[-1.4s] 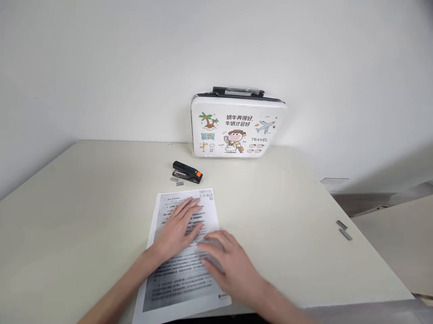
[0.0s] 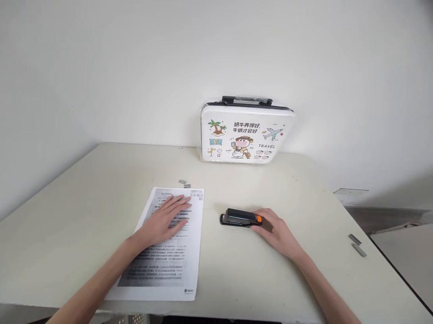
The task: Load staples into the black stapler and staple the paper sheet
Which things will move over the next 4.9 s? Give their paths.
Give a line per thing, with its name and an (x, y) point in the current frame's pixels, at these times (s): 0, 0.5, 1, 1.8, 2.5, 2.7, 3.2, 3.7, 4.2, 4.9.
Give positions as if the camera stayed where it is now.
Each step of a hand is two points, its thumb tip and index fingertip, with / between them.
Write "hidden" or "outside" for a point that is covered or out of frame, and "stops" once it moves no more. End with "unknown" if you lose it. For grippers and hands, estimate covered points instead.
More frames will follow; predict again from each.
black stapler with orange button: (241, 218) (241, 217) (242, 217) (242, 218) (242, 217) (242, 217) (242, 217) (242, 218) (241, 217) (237, 229)
small silver staple strip: (187, 186) (187, 186) (187, 186) (188, 186) (201, 199) (206, 204) (219, 217) (219, 218) hidden hidden
left hand: (185, 221)/(193, 207) (199, 220)/(207, 213) (228, 218)/(228, 215) (190, 185)/(192, 186) (213, 205)/(218, 201) (216, 213)/(221, 205) (223, 221)/(226, 208) (223, 221)/(226, 209) (215, 223)/(218, 218) (227, 240)/(228, 228)
right hand: (253, 226)/(251, 219) (263, 214)/(253, 215) (259, 216)/(255, 213) (251, 224)/(251, 217) (252, 224)/(251, 216) (252, 224)/(251, 216) (252, 224)/(251, 216) (252, 224)/(251, 216) (252, 223)/(251, 216) (248, 231)/(245, 224)

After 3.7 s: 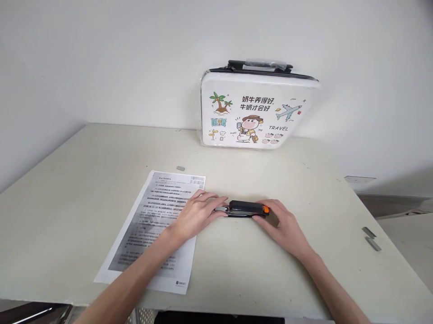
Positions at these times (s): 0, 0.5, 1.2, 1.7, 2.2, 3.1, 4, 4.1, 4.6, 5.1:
black stapler with orange button: (247, 210) (246, 210) (241, 224) (240, 221) (242, 221) (245, 221) (229, 223) stops
printed paper sheet: (158, 229) (158, 229) (158, 229) (158, 229) (163, 243) (179, 273) (181, 274) (183, 274) (186, 275) (189, 274)
left hand: (225, 213)/(228, 200) (216, 216)/(219, 210) (230, 235)/(230, 221) (218, 210)/(219, 202) (200, 189)/(197, 185) (208, 205)/(210, 205) (217, 261)/(229, 236) (218, 262)/(230, 235) (222, 263)/(232, 237) (224, 263)/(233, 237)
right hand: (257, 216)/(256, 207) (258, 216)/(256, 207) (253, 225)/(249, 216) (255, 224)/(251, 215) (254, 224)/(251, 215) (256, 227)/(253, 217) (221, 198)/(218, 198) stops

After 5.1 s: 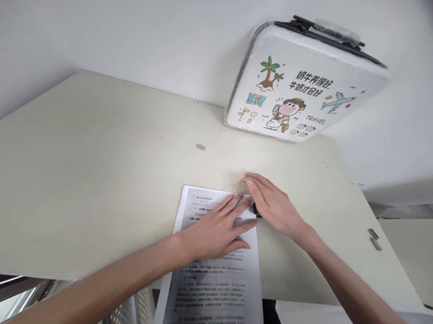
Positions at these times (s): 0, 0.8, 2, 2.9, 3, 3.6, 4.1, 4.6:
black stapler with orange button: (260, 210) (278, 211) (274, 180) (278, 179) (281, 179) (282, 172) (246, 168) (238, 167)
printed paper sheet: (214, 258) (212, 256) (217, 257) (218, 260) (220, 260) (273, 265) (320, 234) (330, 213)
left hand: (251, 249)/(261, 224) (249, 246)/(259, 226) (248, 239)/(259, 223) (230, 193)/(230, 179) (230, 194)/(231, 179) (276, 173)/(273, 163) (243, 170)/(236, 160) (229, 172)/(217, 164)
right hand: (252, 184)/(240, 184) (240, 189)/(234, 176) (278, 186)/(278, 175) (286, 195)/(294, 181) (278, 215)/(277, 202) (299, 270)/(290, 252) (318, 241)/(317, 226) (318, 210)/(316, 195)

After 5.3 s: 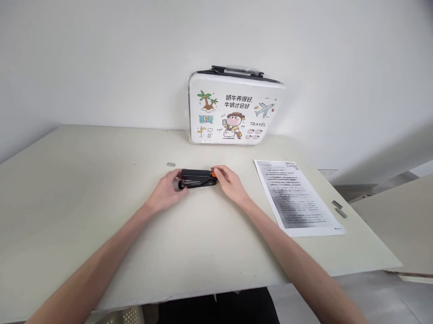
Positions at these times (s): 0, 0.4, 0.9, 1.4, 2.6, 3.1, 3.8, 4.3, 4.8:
black stapler with orange button: (198, 178) (197, 179) (198, 179) (197, 179) (191, 182) (204, 174) (205, 174) (180, 159) (181, 154)
small silver staple strip: hidden hidden hidden hidden (168, 176) hidden hidden (165, 180) (175, 185)
left hand: (188, 187)/(188, 176) (167, 173)/(172, 163) (156, 160)/(160, 161) (153, 161)/(160, 162) (168, 171)/(176, 171) (169, 173)/(173, 165) (174, 174)/(179, 172) (162, 172)/(176, 169) (172, 171)/(189, 176)
right hand: (216, 169)/(211, 170) (216, 171)/(210, 176) (216, 172)/(208, 176) (213, 173)/(208, 174) (206, 191)/(193, 193) (213, 183)/(215, 176) (208, 179)/(216, 176) (181, 163)/(189, 159) (179, 186)/(175, 185)

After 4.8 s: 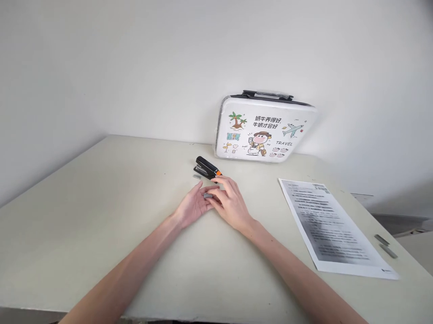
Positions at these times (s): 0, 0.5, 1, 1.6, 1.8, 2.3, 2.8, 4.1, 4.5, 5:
printed paper sheet: (327, 225) (327, 225) (327, 225) (327, 225) (331, 220) (303, 236) (215, 245) (190, 232) stops
small silver staple strip: (208, 195) (335, 204) (353, 213) (371, 222) stops
left hand: (204, 182)/(219, 188) (208, 177)/(221, 185) (209, 176)/(220, 183) (216, 179)/(222, 186) (217, 182)/(222, 188) (221, 186)/(226, 193) (196, 177)/(198, 175) (178, 175)/(180, 176) (178, 174)/(180, 175) (194, 168)/(196, 160)
right hand: (210, 197)/(207, 196) (338, 208)/(336, 205) (368, 217)/(370, 216) (284, 214)/(279, 203) (305, 207)/(300, 196) (305, 229)/(297, 212) (213, 235)/(212, 219) (270, 196)/(266, 202) stops

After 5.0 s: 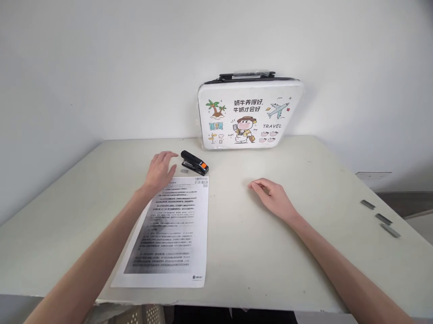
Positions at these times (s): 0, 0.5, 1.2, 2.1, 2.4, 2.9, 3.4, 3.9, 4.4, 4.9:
black stapler with orange button: (194, 163) (202, 160) (272, 198) (265, 199) stops
small silver staple strip: (185, 171) (185, 171) (185, 171) (185, 171) (191, 171) (204, 172) (235, 194) (240, 198) (239, 200) hidden
left hand: (175, 165)/(178, 156) (200, 159)/(200, 158) (268, 198)/(266, 193) (242, 203)/(236, 201) (198, 171)/(197, 166) (203, 171)/(200, 172) (237, 198)/(237, 196) (240, 200)/(238, 201) (240, 199)/(237, 201) (233, 203)/(232, 202)
right hand: (253, 185)/(250, 191) (256, 182)/(253, 189) (283, 168)/(276, 176) (275, 173)/(267, 185) stops

